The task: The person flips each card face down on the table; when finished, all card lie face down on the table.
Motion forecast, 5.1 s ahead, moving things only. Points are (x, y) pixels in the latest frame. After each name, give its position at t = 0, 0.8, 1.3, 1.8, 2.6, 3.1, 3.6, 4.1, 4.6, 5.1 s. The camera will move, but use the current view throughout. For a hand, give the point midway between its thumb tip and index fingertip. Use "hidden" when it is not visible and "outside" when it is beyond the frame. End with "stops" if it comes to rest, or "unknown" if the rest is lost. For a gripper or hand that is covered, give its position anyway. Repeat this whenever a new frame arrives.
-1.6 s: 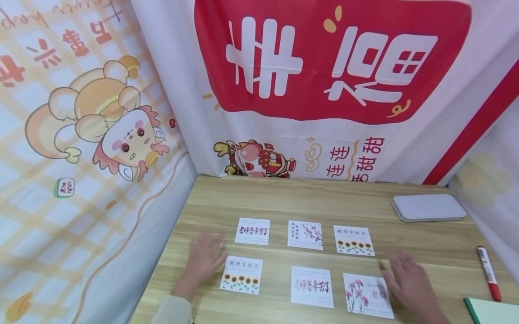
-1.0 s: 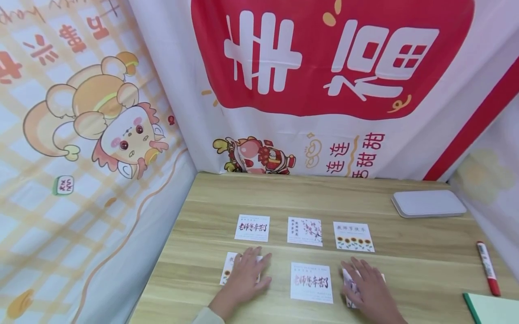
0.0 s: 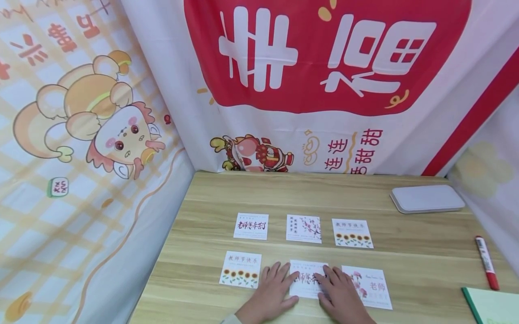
white card with red calligraphy: (309, 280) (308, 278) (307, 277) (306, 274) (307, 276) (308, 278) (309, 277) (308, 265) (305, 261) (304, 260)
left hand: (295, 284) (290, 272) (288, 268) (291, 265) (297, 266) (299, 265) (305, 271) (288, 262) (279, 260) (275, 257)
right hand: (312, 283) (310, 282) (307, 275) (305, 265) (300, 262) (300, 265) (307, 266) (320, 262) (323, 260) (324, 259)

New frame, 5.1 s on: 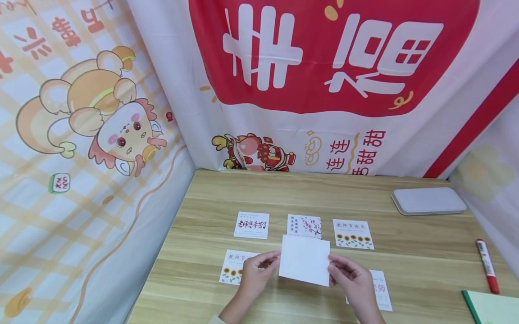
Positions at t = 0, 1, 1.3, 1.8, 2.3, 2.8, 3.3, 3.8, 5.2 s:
white card with red calligraphy: (305, 260) (305, 262) (305, 263) (303, 265) (302, 268) (302, 270) stops
left hand: (276, 257) (278, 259) (278, 261) (278, 262) (278, 264) (278, 265) stops
right hand: (325, 260) (324, 260) (324, 261) (320, 263) (318, 266) (319, 267) stops

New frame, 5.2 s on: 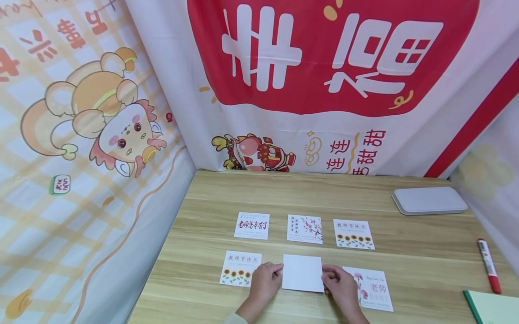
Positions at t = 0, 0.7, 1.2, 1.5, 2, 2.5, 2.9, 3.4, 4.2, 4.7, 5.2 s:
left hand: (278, 269) (278, 270) (280, 269) (294, 265) (333, 269) (347, 274) (345, 275) (345, 274) (346, 276) (347, 273) (345, 270)
right hand: (319, 271) (318, 272) (320, 273) (336, 273) (377, 280) (389, 284) (385, 285) (380, 284) (380, 285) (376, 284) (373, 283)

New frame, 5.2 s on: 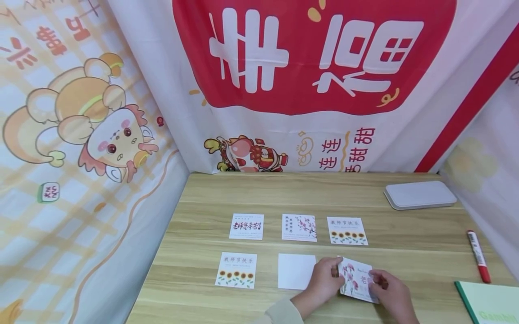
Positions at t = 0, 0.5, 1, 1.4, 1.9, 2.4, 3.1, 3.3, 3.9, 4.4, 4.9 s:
white card with pink carnations: (358, 280) (356, 278) (355, 278) (353, 277) (350, 276) (349, 276) (350, 277) (350, 278) (351, 279) (352, 277) (351, 272)
left hand: (338, 267) (339, 265) (337, 262) (338, 261) (339, 259) (340, 259) (344, 260) (345, 258) (345, 259) (348, 262) (349, 261)
right hand: (367, 278) (363, 276) (360, 275) (357, 274) (352, 270) (348, 266) (342, 262) (343, 261) (346, 260) stops

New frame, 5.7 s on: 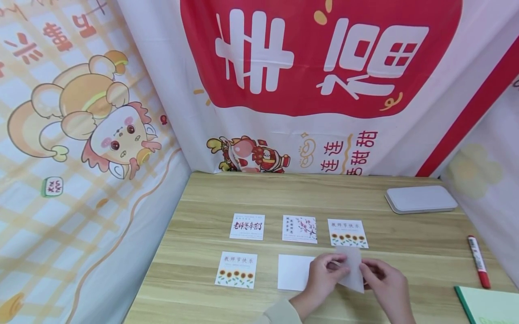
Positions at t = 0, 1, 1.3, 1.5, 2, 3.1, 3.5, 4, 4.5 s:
white card with pink carnations: (349, 269) (353, 268) (354, 269) (354, 269) (355, 267) (358, 270) (358, 272) (358, 276) (357, 279)
left hand: (344, 262) (329, 259) (328, 260) (328, 261) (326, 259) (330, 263) (330, 265) (332, 269) (331, 271)
right hand: (356, 262) (366, 262) (367, 262) (369, 262) (373, 261) (376, 266) (376, 268) (376, 273) (375, 277)

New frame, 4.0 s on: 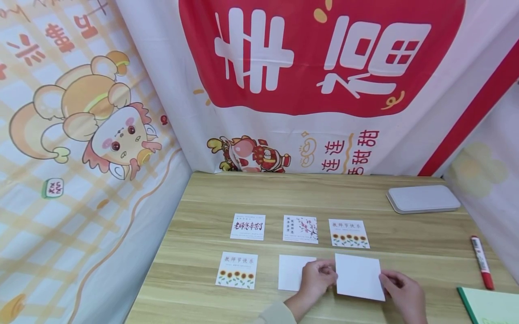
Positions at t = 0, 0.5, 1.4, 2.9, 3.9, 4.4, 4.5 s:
left hand: (333, 270) (332, 272) (333, 275) (335, 277) (312, 265) (250, 258) (240, 258)
right hand: (377, 274) (376, 278) (377, 279) (374, 277) (350, 264) (294, 262) (284, 261)

